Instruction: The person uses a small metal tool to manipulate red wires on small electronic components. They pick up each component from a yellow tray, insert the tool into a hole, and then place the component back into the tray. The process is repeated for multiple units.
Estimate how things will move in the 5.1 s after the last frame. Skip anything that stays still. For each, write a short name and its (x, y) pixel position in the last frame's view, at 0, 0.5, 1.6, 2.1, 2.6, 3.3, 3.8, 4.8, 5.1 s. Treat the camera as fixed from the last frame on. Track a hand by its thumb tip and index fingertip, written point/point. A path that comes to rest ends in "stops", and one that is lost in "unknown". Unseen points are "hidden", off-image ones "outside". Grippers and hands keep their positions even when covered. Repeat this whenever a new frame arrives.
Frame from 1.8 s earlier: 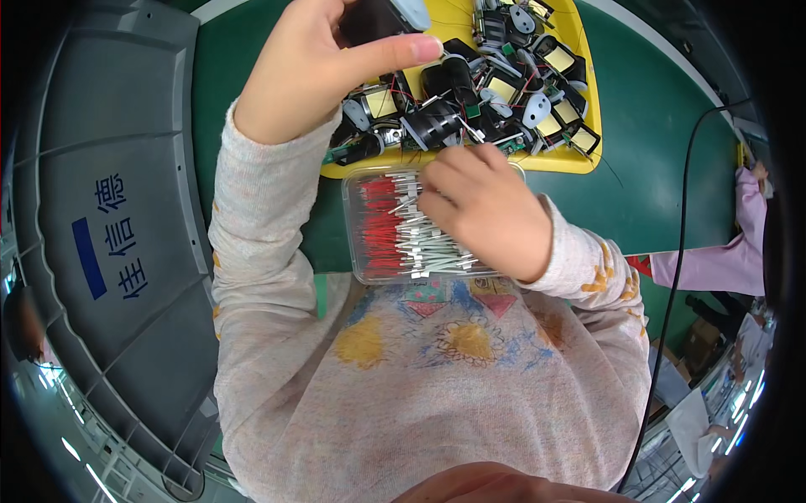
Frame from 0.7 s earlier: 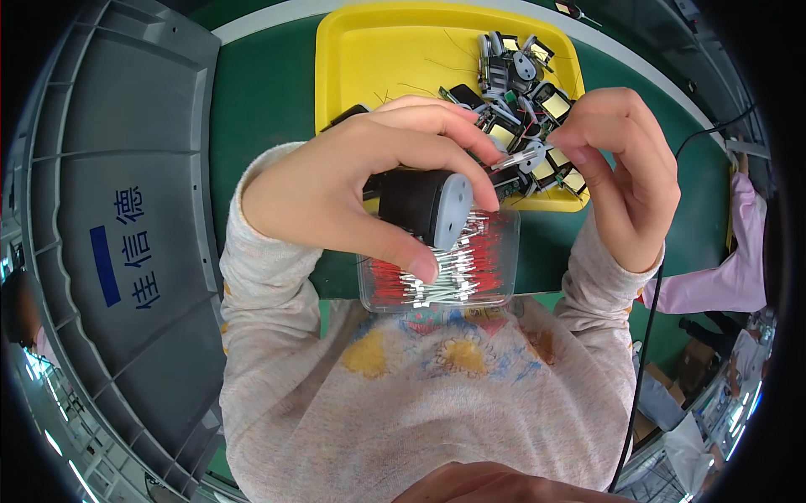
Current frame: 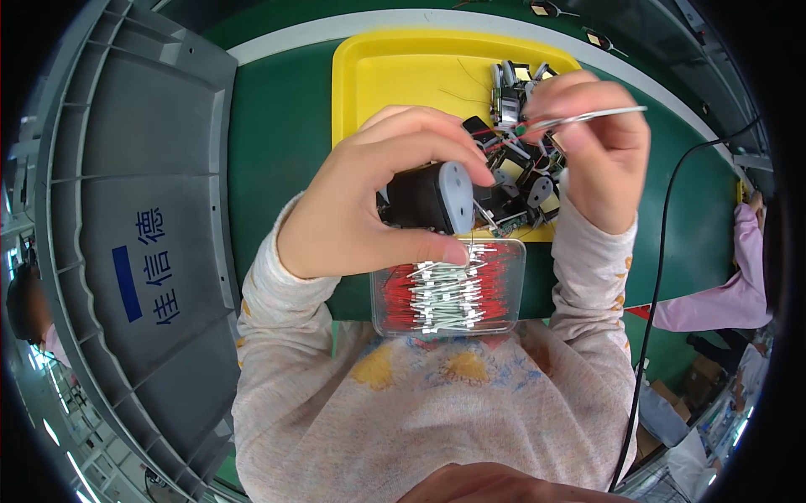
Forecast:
black component with grey oval cap: (429, 197) (448, 164) (447, 185) (447, 192) (446, 199) (446, 199) (438, 191) stops
white stick with red wires: (573, 119) (598, 182) (527, 251) (527, 265) (523, 267) (518, 248) (512, 224) (502, 230) (493, 230)
left hand: (454, 264)/(476, 179) (460, 180)/(462, 118) (459, 182)/(447, 145) (466, 196)/(449, 150) (463, 197)/(443, 158) (452, 207)/(438, 165) (420, 187)/(441, 158) (439, 191)/(437, 151) (438, 189)/(442, 154)
right hand: (560, 134)/(557, 100) (566, 200)/(584, 167) (521, 258)/(564, 254) (527, 267)/(557, 274) (533, 277)/(553, 277) (529, 262)/(554, 255) (523, 257)/(541, 227) (524, 251)/(536, 233) (515, 248)/(534, 230)

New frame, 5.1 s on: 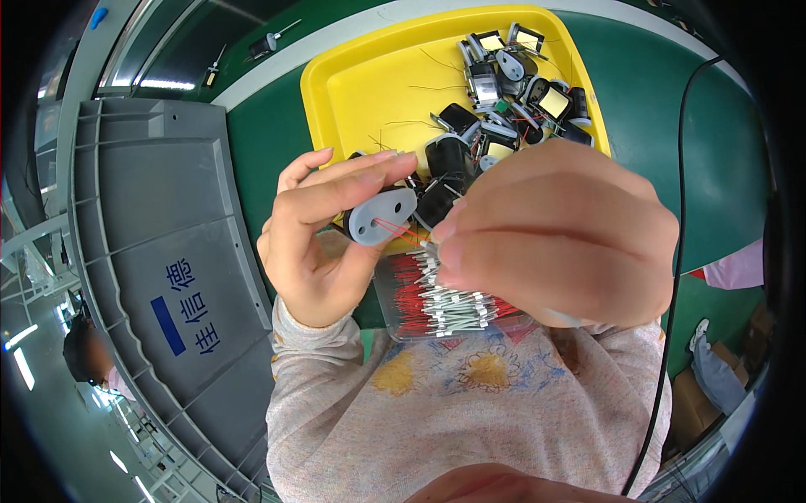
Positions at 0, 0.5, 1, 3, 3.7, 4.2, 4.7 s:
black component with grey oval cap: (379, 215) (376, 215) (377, 213) (387, 251) (389, 170) (410, 155) (407, 165)
white stick with red wires: (431, 249) (431, 247) (427, 251) (437, 239) (466, 147) (418, 88) (411, 87)
left hand: (390, 207)/(368, 178) (385, 203)/(364, 187) (384, 201)/(364, 181) (423, 269)/(392, 223) (418, 186)/(394, 134) (417, 162)/(390, 119) (417, 176)/(376, 133)
right hand: (472, 259)/(472, 244) (490, 257)/(477, 249) (463, 269)/(461, 259) (470, 242)/(449, 232) (447, 156)/(451, 143) (422, 121)/(419, 105) (400, 131)/(408, 117)

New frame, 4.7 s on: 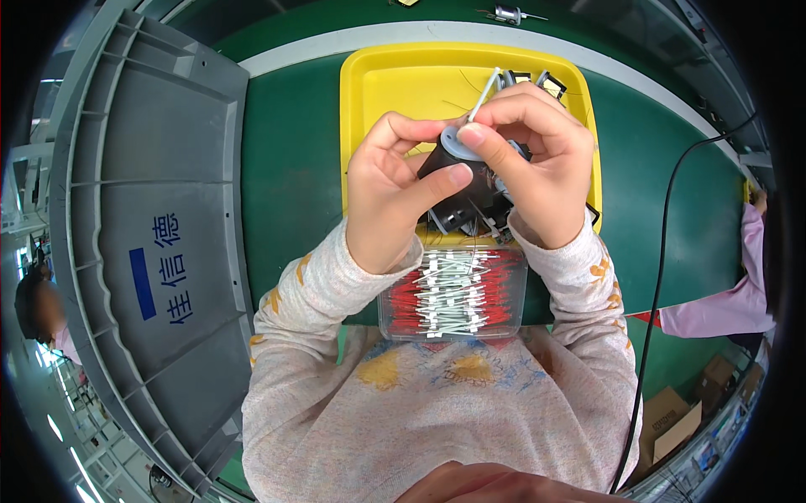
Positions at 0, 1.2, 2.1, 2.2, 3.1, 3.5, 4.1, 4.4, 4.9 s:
black component with grey oval cap: hidden hidden (432, 132) (433, 139) (420, 169) (438, 230) (444, 204) (447, 209) (449, 229)
white stick with red wires: hidden hidden (493, 275) (505, 268) (504, 93) (510, 163) (510, 133) (521, 133) (525, 156)
left hand: (463, 176)/(434, 129) (486, 121)/(511, 112) (454, 167)/(464, 102) (456, 179)/(470, 109) (413, 222)/(442, 142) (412, 286)/(474, 208) (435, 264)/(471, 180) (443, 272)/(474, 185) (443, 292)/(483, 207)
right hand: (463, 132)/(471, 123) (652, 238)/(656, 202) (505, 278)/(502, 262) (512, 279)/(507, 256) (516, 108)/(491, 87) (515, 173)/(485, 141) (494, 163)/(488, 128) (505, 155)/(512, 123) (501, 181)/(511, 150)

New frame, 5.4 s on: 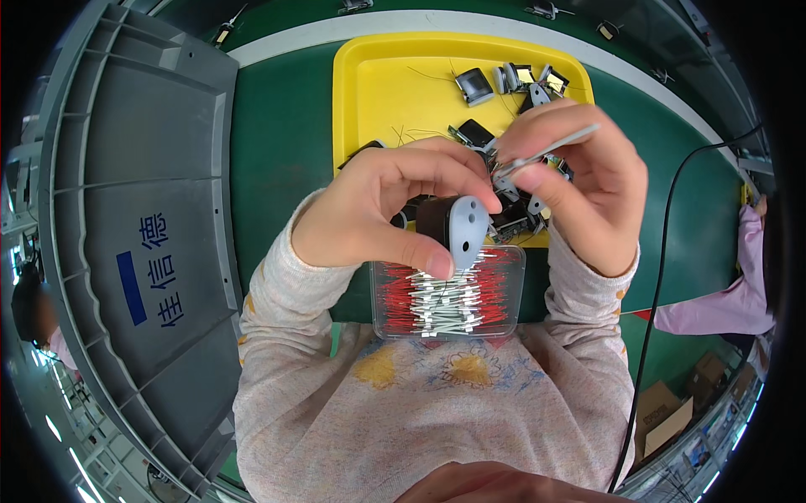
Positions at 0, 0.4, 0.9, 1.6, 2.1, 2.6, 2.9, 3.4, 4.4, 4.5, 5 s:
black component with grey oval cap: (455, 229) (443, 175) (435, 188) (428, 187) (427, 190) (422, 190) (422, 191) (417, 190) stops
white stick with red wires: (531, 158) (604, 210) (515, 261) (498, 248) (504, 242) (492, 242) (504, 238) (523, 235) (482, 225) (479, 228) (475, 232)
left hand: (446, 304)/(489, 209) (462, 224)/(432, 142) (458, 219)/(394, 157) (451, 200)/(393, 160) (451, 205)/(390, 159) (449, 208)/(384, 161) (450, 211)/(384, 163) (442, 205)/(376, 165) (442, 197)/(369, 159) (440, 195)/(370, 161) (440, 193)/(376, 165)
right hand: (531, 173)/(538, 146) (570, 213)/(616, 182) (493, 260)/(544, 262) (486, 249)/(535, 247) (489, 244)/(537, 235) (481, 244)/(529, 243) (486, 246)/(533, 229) (490, 235)/(535, 210) (481, 238)/(506, 237) (478, 242)/(505, 239) (481, 245)/(511, 240)

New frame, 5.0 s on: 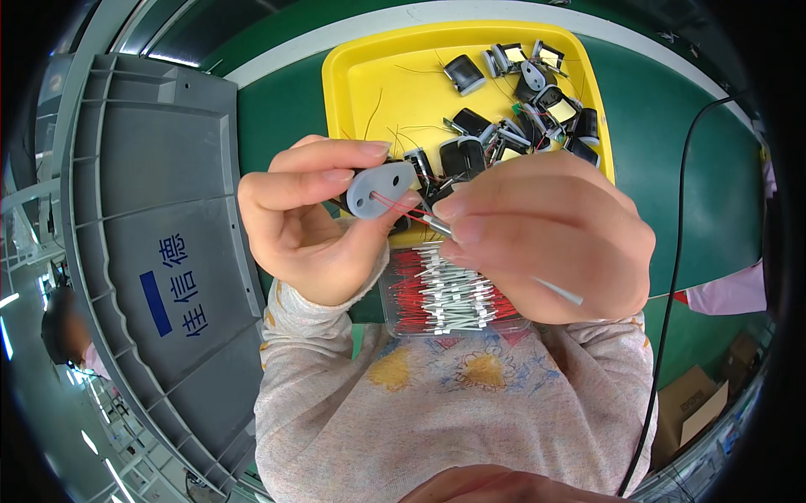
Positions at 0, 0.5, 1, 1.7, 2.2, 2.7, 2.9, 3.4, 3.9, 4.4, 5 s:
white stick with red wires: (443, 228) (443, 236) (438, 234) (441, 228) (437, 230) (449, 235) (438, 234) (427, 235) stops
left hand: (412, 191)/(329, 177) (413, 207)/(324, 181) (413, 208)/(322, 182) (413, 207)/(317, 181) (411, 199)/(322, 181) (412, 205)/(320, 184) (413, 204)/(316, 186) (413, 206)/(312, 189) (413, 205)/(311, 187) (406, 198)/(309, 185) (407, 198)/(323, 182)
right hand: (458, 240)/(475, 232) (458, 247)/(477, 236) (456, 248)/(470, 242) (464, 239)/(479, 224) (462, 240)/(471, 226) (457, 241)/(472, 214) (454, 249)/(465, 233) (475, 264)/(466, 237) (466, 268)/(462, 242) (474, 259)/(460, 240) (451, 240)/(455, 232)

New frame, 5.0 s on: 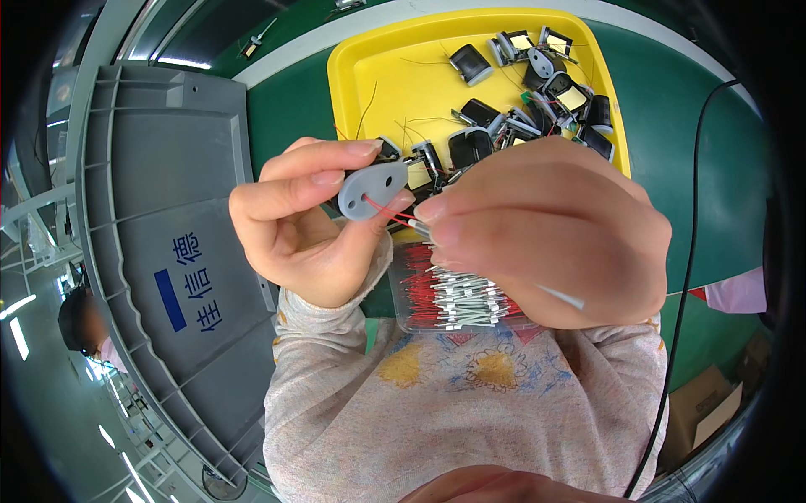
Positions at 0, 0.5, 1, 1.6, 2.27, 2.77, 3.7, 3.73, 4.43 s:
white stick with red wires: (422, 228) (422, 228) (427, 227) (427, 232) (424, 238) (424, 236) (428, 240) (428, 240) (483, 233)
left hand: (409, 191)/(318, 178) (415, 198)/(313, 181) (414, 203)/(310, 184) (411, 206)/(310, 185) (414, 206)/(312, 185) stops
right hand: (451, 233)/(450, 226) (470, 246)/(456, 232) (454, 252)/(464, 239) (456, 253)/(463, 245) (462, 270)/(461, 247) (463, 265)/(456, 240) (460, 253)/(455, 247) (460, 253)/(455, 248) (471, 238)/(482, 215)

